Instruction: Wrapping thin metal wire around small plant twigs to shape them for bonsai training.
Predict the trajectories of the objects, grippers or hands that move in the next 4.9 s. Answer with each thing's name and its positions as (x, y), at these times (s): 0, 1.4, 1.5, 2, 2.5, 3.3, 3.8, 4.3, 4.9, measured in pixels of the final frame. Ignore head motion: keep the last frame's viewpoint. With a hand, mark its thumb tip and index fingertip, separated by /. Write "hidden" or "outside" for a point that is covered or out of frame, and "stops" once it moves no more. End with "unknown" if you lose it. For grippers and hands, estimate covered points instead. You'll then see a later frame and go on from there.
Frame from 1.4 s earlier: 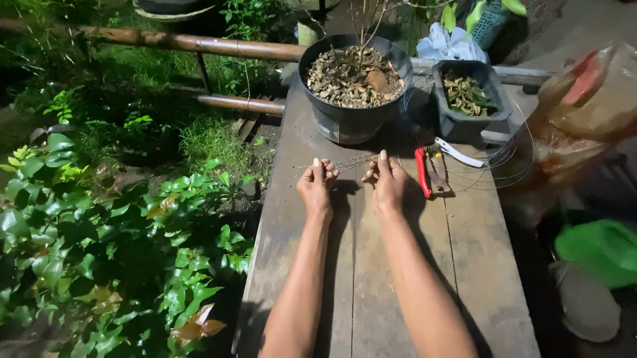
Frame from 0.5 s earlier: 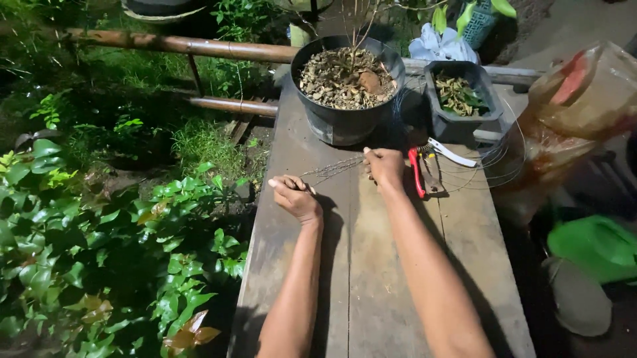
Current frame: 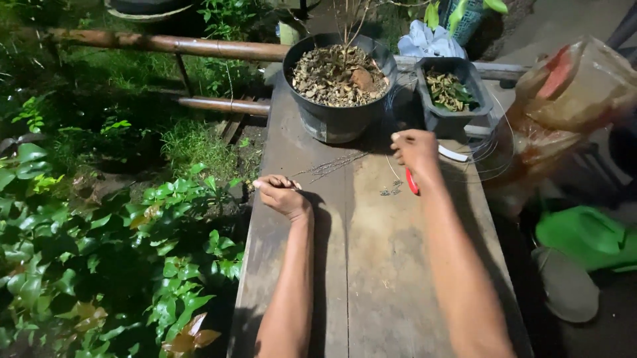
thin kinked metal wire: (391, 191) (349, 169) stops
left hand: (254, 182)/(278, 183) (348, 169)/(349, 161) (347, 169)/(352, 168) (349, 169)/(350, 166) (349, 168)/(347, 166) (351, 170)/(351, 167) (352, 172)/(354, 174) (349, 167)/(350, 170) (349, 168)/(351, 169)
right hand: (395, 136)/(394, 136) (352, 167)/(353, 166) (352, 168)/(353, 167) (351, 163)/(351, 170) (350, 163)/(347, 165) (350, 164)/(350, 166) (357, 169)/(356, 171) (359, 164)/(358, 168) (354, 167)/(355, 162)

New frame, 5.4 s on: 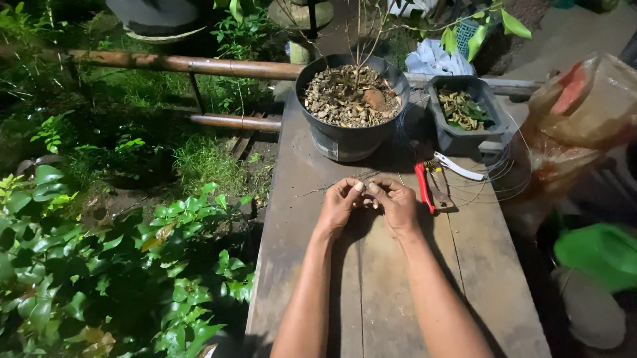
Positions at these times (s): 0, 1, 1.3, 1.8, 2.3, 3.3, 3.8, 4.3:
left hand: (363, 185)/(364, 188) (361, 184)/(364, 185) (359, 184)/(361, 186) (366, 186)/(367, 186) (355, 180)/(358, 187) (356, 181)/(356, 183) (357, 183)/(350, 190) (354, 182)/(350, 191)

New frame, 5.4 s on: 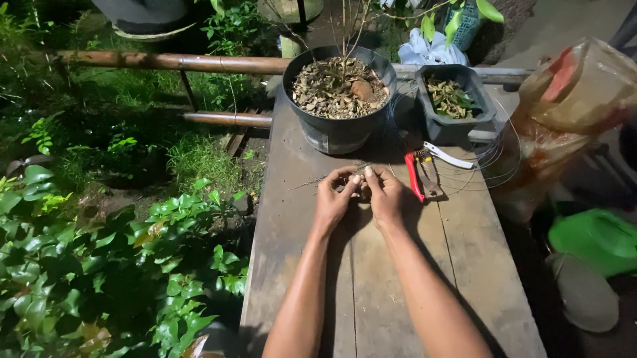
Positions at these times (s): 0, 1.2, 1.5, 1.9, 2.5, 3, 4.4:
left hand: (361, 179)/(358, 169) (352, 184)/(348, 184) (352, 183)/(350, 186) (353, 182)/(351, 184) (353, 185)/(351, 185) (352, 184)/(350, 186) (350, 183)/(346, 187)
right hand: (367, 169)/(363, 174) (354, 175)/(357, 180) (358, 176)/(360, 179) (367, 170)/(363, 177) (366, 173)/(363, 172) (364, 171)/(366, 166) (362, 169)/(357, 177)

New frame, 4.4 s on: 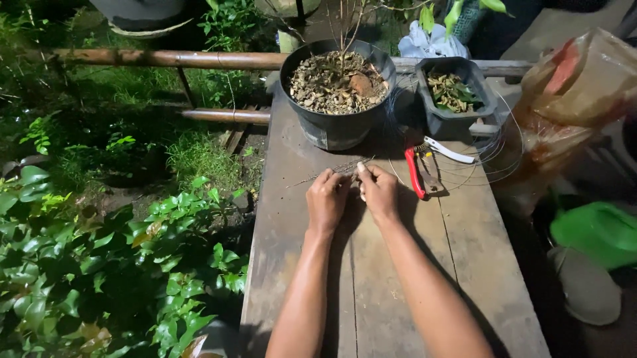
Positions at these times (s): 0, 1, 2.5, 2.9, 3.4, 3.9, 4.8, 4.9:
right hand: (362, 165)/(356, 173) (360, 170)/(363, 171) (351, 173)/(355, 175) (352, 174)/(355, 172) (355, 173)/(356, 171) (359, 168)/(359, 170) stops

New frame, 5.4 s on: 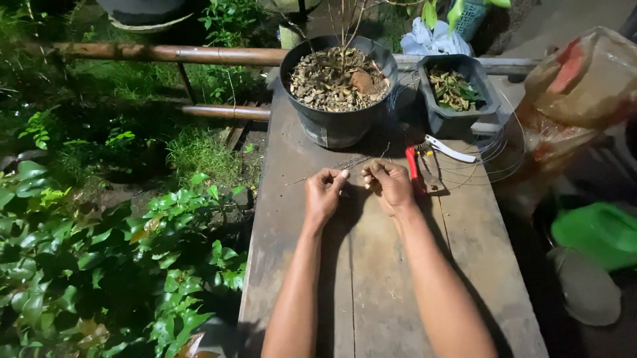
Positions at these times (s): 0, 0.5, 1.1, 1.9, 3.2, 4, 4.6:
thin kinked metal wire: (366, 162) (363, 163) (363, 161) (371, 153) (382, 154) (359, 168) (355, 167)
left hand: (349, 173)/(348, 178) (341, 169)/(342, 183) (345, 169)/(344, 185) (344, 164)/(347, 185) (364, 172)/(358, 191) (358, 169)/(356, 167) (351, 167)/(352, 164)
right hand: (370, 161)/(364, 166) (358, 169)/(361, 161) (355, 171)/(363, 162) (352, 173)/(354, 167) (360, 168)/(364, 167) (362, 164)/(363, 163) (358, 162)/(361, 164)

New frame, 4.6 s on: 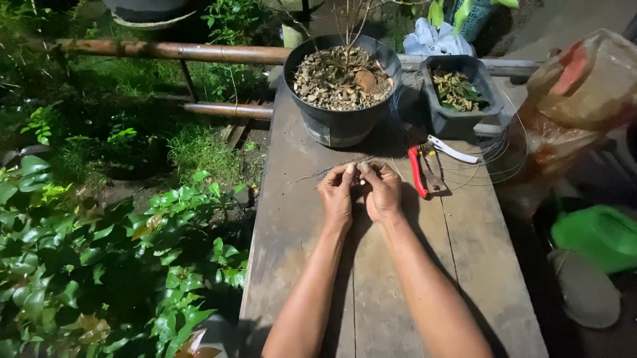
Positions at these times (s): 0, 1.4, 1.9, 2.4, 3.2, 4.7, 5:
left hand: (353, 166)/(354, 164) (352, 166)/(351, 166) (347, 164)/(345, 167) (340, 161)/(345, 166) (354, 165)/(350, 163) (348, 163)/(349, 169) (356, 165)/(354, 165)

